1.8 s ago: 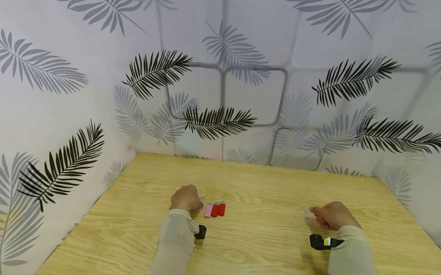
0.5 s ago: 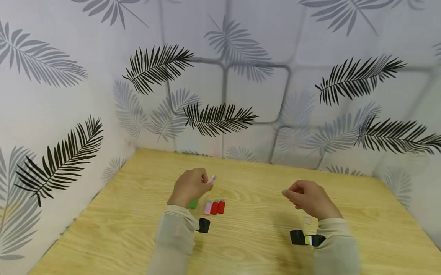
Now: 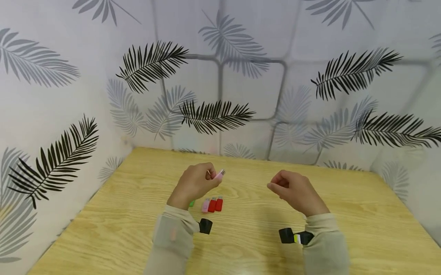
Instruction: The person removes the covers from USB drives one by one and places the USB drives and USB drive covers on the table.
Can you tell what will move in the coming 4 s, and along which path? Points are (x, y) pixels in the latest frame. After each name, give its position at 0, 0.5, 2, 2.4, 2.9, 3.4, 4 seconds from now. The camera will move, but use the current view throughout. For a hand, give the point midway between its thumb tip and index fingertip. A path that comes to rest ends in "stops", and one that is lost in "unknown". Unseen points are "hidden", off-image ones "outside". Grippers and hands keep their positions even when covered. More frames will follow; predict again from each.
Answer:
pink USB drive: (218, 176) (225, 175) (241, 178) (242, 178) (245, 179) (240, 179) (246, 177)
clear USB drive cover: (223, 173) (229, 172) (247, 175) (251, 175) (255, 176) (252, 180) (257, 175)
left hand: (219, 177) (226, 177) (242, 177) (243, 177) (247, 176) (246, 177) (251, 177)
right hand: (267, 181) (260, 176) (247, 172) (244, 174) (248, 182) (251, 182) (255, 173)

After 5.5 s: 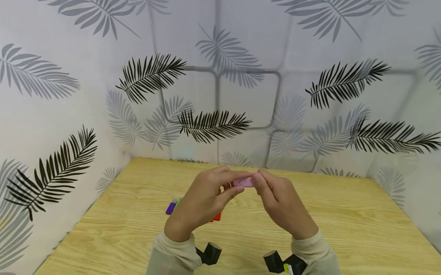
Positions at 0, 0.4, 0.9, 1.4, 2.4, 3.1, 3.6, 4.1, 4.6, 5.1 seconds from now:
pink USB drive: (243, 183) (241, 183) (246, 181) (244, 183) (246, 183) (242, 184) (241, 185) (242, 183) (240, 185) (234, 180)
left hand: (247, 179) (244, 180) (246, 179) (245, 180) (244, 183) (239, 184) (237, 185) (240, 184) (239, 184) (234, 181)

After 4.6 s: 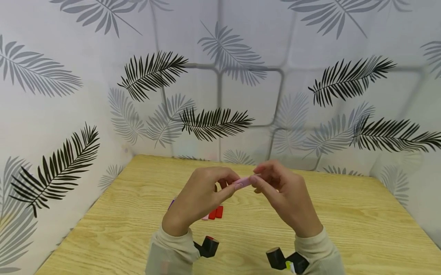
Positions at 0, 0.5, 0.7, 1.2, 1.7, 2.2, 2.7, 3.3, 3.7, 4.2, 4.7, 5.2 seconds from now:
pink USB drive: (242, 183) (236, 178) (232, 177) (221, 178) (210, 180) (202, 186) (200, 201) (201, 211) stops
clear USB drive cover: (252, 179) (251, 177) (255, 177) (273, 174) (297, 174) (313, 199) (311, 216) (312, 226) (311, 229) stops
left hand: (241, 183) (236, 179) (232, 178) (221, 179) (211, 182) (204, 187) (200, 200) (201, 207) (201, 207) (201, 206) (196, 200) (195, 201)
right hand: (252, 173) (252, 172) (254, 175) (269, 171) (290, 171) (305, 194) (306, 210) (309, 220) (307, 221) (307, 221) (307, 221) (305, 215)

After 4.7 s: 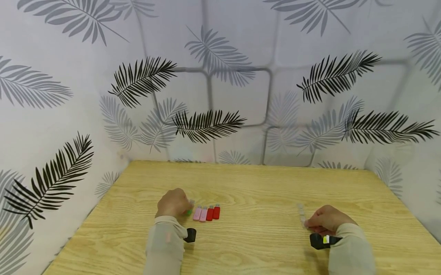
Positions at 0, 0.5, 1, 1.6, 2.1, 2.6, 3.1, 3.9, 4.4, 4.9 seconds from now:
green USB drive: (189, 210) (189, 209) (189, 209) (193, 206) (191, 198) (195, 186) (204, 179) (228, 190) (227, 193) (230, 189)
clear USB drive cover: (192, 202) (191, 203) (191, 202) (195, 201) (193, 194) (198, 182) (207, 172) (238, 185) (240, 188) (244, 185)
left hand: (192, 202) (190, 203) (192, 204) (194, 203) (194, 198) (196, 187) (204, 179) (231, 186) (238, 184) (242, 184)
right hand: (302, 217) (300, 212) (301, 208) (301, 207) (295, 199) (280, 188) (260, 180) (240, 182) (241, 186) (244, 181)

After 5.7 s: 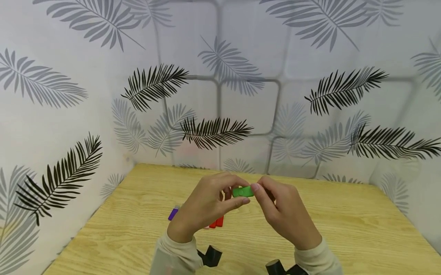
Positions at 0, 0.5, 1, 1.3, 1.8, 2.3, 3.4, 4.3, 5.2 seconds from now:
left hand: (249, 190) (247, 192) (247, 193) (246, 192) (244, 194) (243, 192) (238, 192) (239, 194) (240, 196)

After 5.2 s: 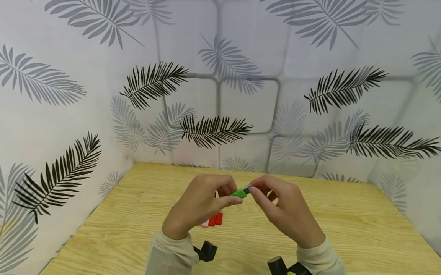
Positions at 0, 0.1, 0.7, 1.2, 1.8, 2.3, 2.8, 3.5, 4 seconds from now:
green USB drive: (240, 194) (240, 194) (242, 200) (240, 200) (240, 200) (230, 197) (212, 196) (198, 202) (192, 203)
clear USB drive cover: (248, 189) (248, 189) (250, 189) (248, 190) (247, 190) (254, 188) (272, 182) (308, 181) (315, 198)
left hand: (239, 195) (240, 196) (244, 196) (241, 196) (240, 197) (230, 195) (215, 191) (203, 192) (198, 195)
right hand: (248, 185) (248, 184) (249, 186) (248, 186) (246, 186) (253, 185) (269, 179) (302, 178) (309, 194)

